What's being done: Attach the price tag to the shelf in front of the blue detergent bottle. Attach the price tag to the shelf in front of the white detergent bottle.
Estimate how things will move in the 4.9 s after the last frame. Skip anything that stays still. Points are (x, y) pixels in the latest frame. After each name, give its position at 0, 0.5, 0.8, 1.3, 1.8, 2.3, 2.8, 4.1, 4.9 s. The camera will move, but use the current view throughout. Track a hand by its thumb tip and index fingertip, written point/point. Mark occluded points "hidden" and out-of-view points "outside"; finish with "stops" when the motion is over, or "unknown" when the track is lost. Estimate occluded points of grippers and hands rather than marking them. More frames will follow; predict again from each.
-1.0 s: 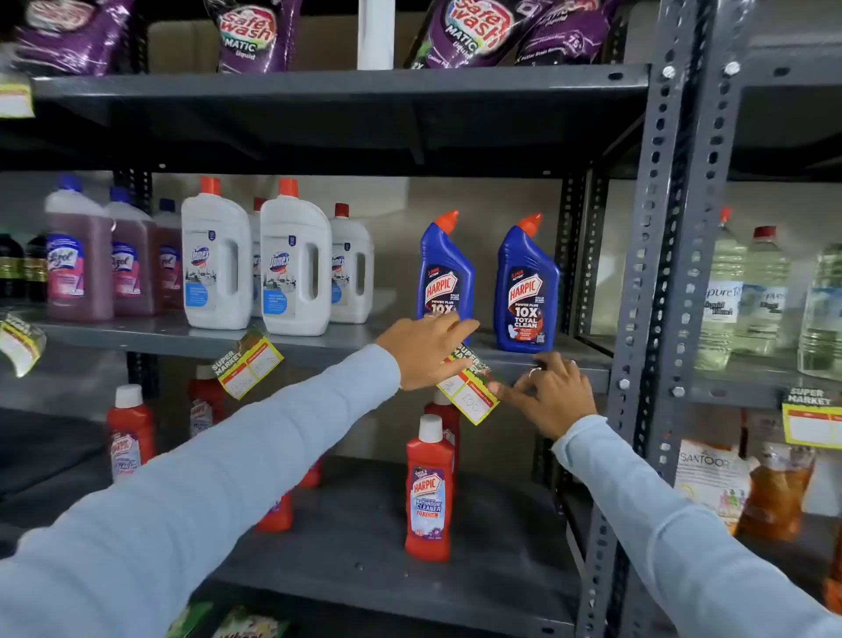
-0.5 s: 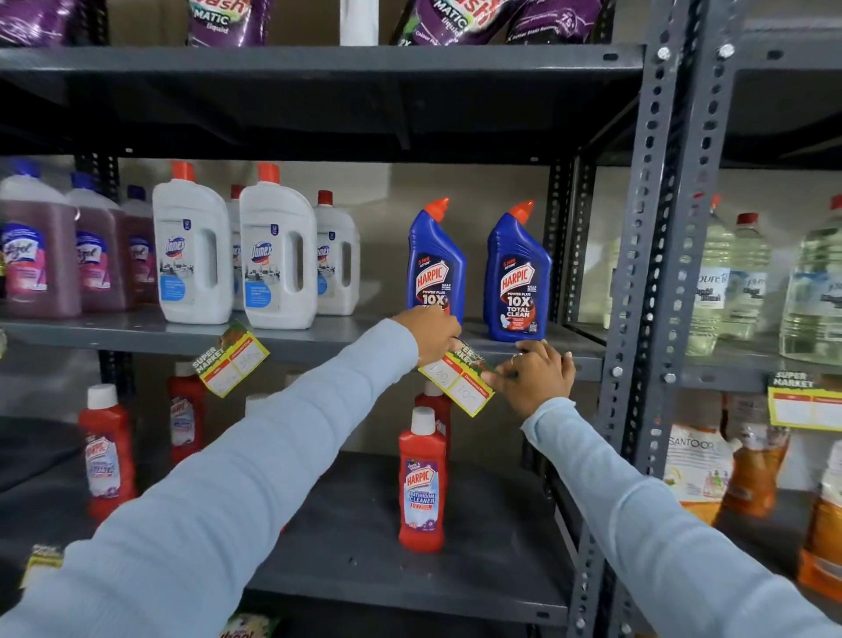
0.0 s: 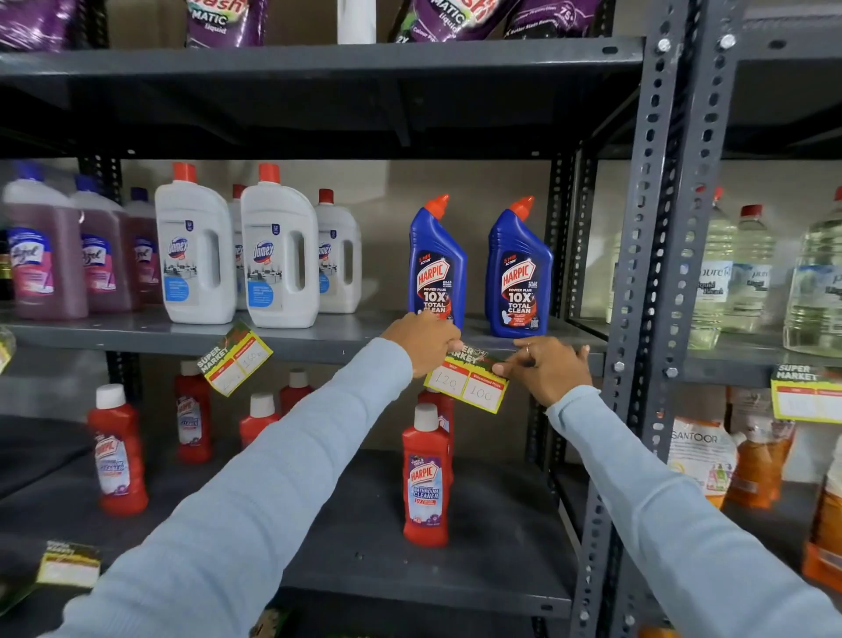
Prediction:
yellow supermarket price tag: (236, 360) (236, 360) (236, 360) (236, 360) (236, 360) (232, 358) (231, 364) stops
left hand: (457, 345)/(450, 344) (455, 375)/(446, 370) (456, 355)/(445, 348) (455, 352)/(430, 355) (411, 348)/(409, 326) (195, 369)/(178, 359) (206, 354)/(209, 359) (207, 337)/(165, 339) outside
right hand: (497, 359)/(502, 366) (499, 381)/(514, 368) (497, 351)/(512, 363) (496, 349)/(526, 353) (518, 347)/(503, 328) (245, 334)/(261, 314) (226, 325)/(240, 327) (235, 335)/(253, 338) (8, 357)/(47, 342)

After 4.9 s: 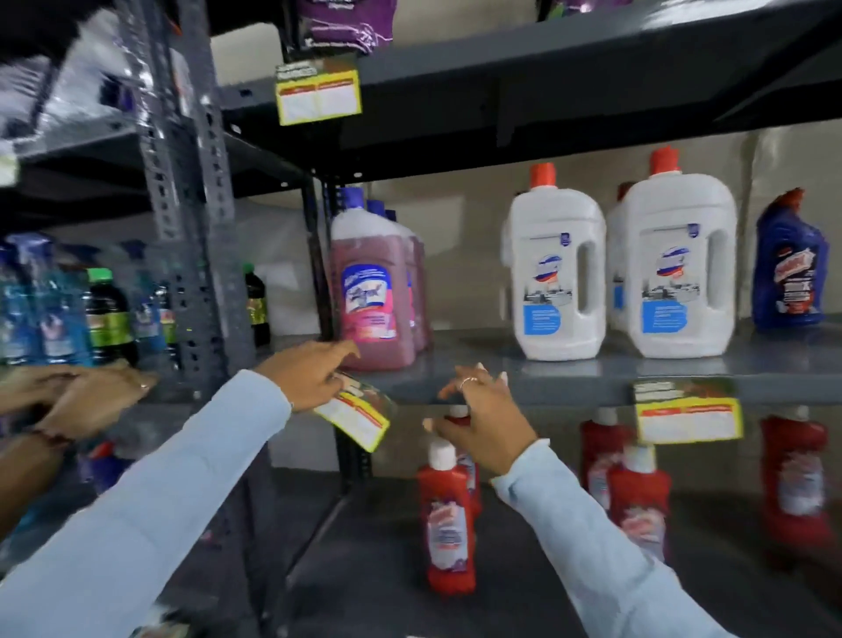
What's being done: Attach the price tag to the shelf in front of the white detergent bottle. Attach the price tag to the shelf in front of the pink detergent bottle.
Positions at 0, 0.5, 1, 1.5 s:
yellow supermarket price tag: (355, 412) (348, 416) (359, 442) (352, 412)
left hand: (341, 382)/(355, 357) (333, 382)/(328, 389) (333, 429)/(326, 436) (330, 392)/(310, 404)
right hand: (426, 423)/(441, 399) (376, 403)/(386, 400) (381, 422)/(392, 426) (373, 384)/(399, 392)

